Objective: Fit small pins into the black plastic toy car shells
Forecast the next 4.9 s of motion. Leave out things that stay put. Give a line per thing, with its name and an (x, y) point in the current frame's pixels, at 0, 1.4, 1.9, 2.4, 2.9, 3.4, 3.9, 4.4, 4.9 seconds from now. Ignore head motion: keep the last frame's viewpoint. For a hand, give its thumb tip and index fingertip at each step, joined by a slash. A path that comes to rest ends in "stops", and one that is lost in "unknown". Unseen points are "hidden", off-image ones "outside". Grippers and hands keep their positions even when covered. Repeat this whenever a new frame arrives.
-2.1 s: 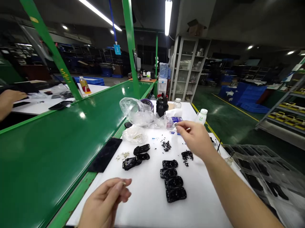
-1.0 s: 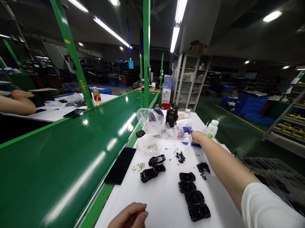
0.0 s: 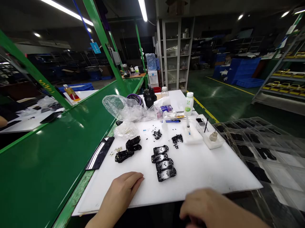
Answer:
black toy car shell: (164, 165) (160, 166) stops
left hand: (142, 179)/(144, 177) (156, 165)/(155, 168) (157, 164)/(156, 168) (156, 165)/(156, 168) (152, 173)/(157, 170) (153, 172)/(157, 167) (152, 169)/(155, 162) (149, 166)/(152, 160) (150, 163)/(152, 156)
right hand: (187, 224)/(179, 221) (166, 180)/(164, 168) (165, 184)/(164, 169) (165, 182)/(163, 168) (165, 183)/(163, 168) (165, 182)/(161, 168) stops

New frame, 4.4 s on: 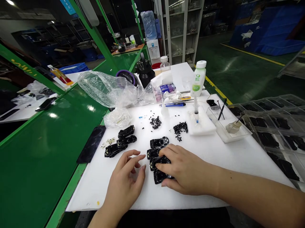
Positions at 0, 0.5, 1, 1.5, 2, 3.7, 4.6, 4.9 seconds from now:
black toy car shell: (154, 153) (154, 153) (156, 154) (148, 156) (127, 162) stops
black toy car shell: (158, 163) (157, 163) (157, 164) (150, 167) (128, 173) (125, 173) stops
small pale pin: hidden hidden hidden hidden hidden hidden (120, 160) (157, 173)
left hand: (143, 166)/(146, 158) (144, 162)/(147, 153) (149, 166)/(153, 155) (139, 176)/(148, 164) (118, 181)/(126, 168) (120, 119)/(118, 117) (119, 160)/(120, 153) (156, 171)/(155, 168)
right hand: (162, 187)/(157, 168) (162, 189)/(156, 168) (161, 176)/(157, 167) (161, 174)/(153, 167) (166, 176)/(163, 173) unknown

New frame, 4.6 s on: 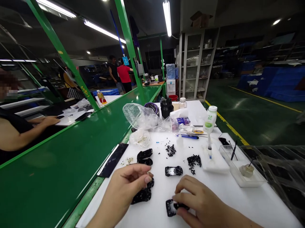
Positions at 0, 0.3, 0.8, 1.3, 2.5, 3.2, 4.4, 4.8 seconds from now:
small pale pin: (151, 175) (178, 196) (181, 194) (184, 192) (169, 206) (170, 208) stops
left hand: (152, 175)/(149, 170) (178, 194)/(174, 193) (185, 193)/(187, 198) (178, 194)/(184, 192) (168, 208)/(169, 210) (169, 210)/(170, 208) (166, 221)/(171, 209) (164, 216)/(169, 205)
right hand: (182, 210)/(174, 204) (191, 203)/(184, 195) (188, 196)/(188, 201) (186, 200)/(188, 201) (183, 216)/(179, 207) (182, 212)/(181, 212) (183, 212)/(183, 215) (183, 210)/(184, 217)

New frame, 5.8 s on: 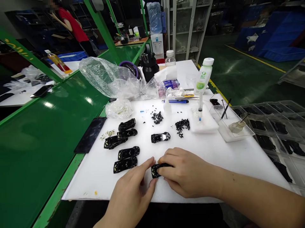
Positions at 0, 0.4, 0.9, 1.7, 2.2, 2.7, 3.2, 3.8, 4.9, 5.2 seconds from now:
black toy car shell: (161, 137) (161, 137) (161, 137) (161, 137) (161, 137) (160, 138) (158, 158) (158, 158) (159, 158) (166, 161)
black toy car shell: (161, 170) (157, 171) (157, 168) (149, 176) (128, 155) stops
left hand: (154, 179)/(153, 159) (150, 180)/(144, 156) (149, 176)/(142, 155) (138, 187)/(142, 164) (115, 162)/(117, 149) (152, 142)/(157, 129) (143, 131)/(147, 129) (149, 125)/(151, 127) (162, 131)/(161, 134) (153, 151)/(155, 157)
right hand: (166, 180)/(160, 176) (170, 190)/(151, 181) (169, 196)/(150, 172) (165, 188)/(151, 175) (165, 178)/(158, 174) (165, 177)/(170, 184) (166, 166)/(164, 164) (166, 163)/(165, 164) (166, 163)/(165, 164) (167, 159)/(163, 159)

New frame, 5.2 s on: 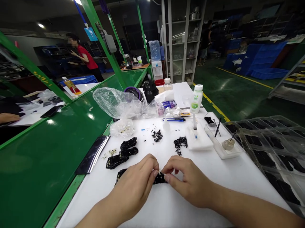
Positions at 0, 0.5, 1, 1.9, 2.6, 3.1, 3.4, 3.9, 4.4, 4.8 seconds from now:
black toy car shell: (160, 179) (160, 179) (160, 179) (162, 191) stops
small pale pin: (160, 174) (167, 170) (163, 175) (154, 194) (155, 192) (155, 192) (155, 192) hidden hidden hidden
left hand: (154, 170)/(156, 176) (161, 172)/(166, 172) (153, 179)/(160, 179) (151, 198)/(154, 197) (153, 196)/(155, 197) (152, 194)/(155, 195) (153, 196)/(155, 194) (150, 203)/(154, 191) (149, 202)/(155, 193) (149, 205)/(157, 194)
right hand: (167, 177)/(163, 178) (168, 173)/(170, 178) (167, 178)/(166, 180) (170, 197)/(164, 197) (169, 197)/(163, 194) (167, 198)/(163, 195) (168, 196)/(165, 195) stops

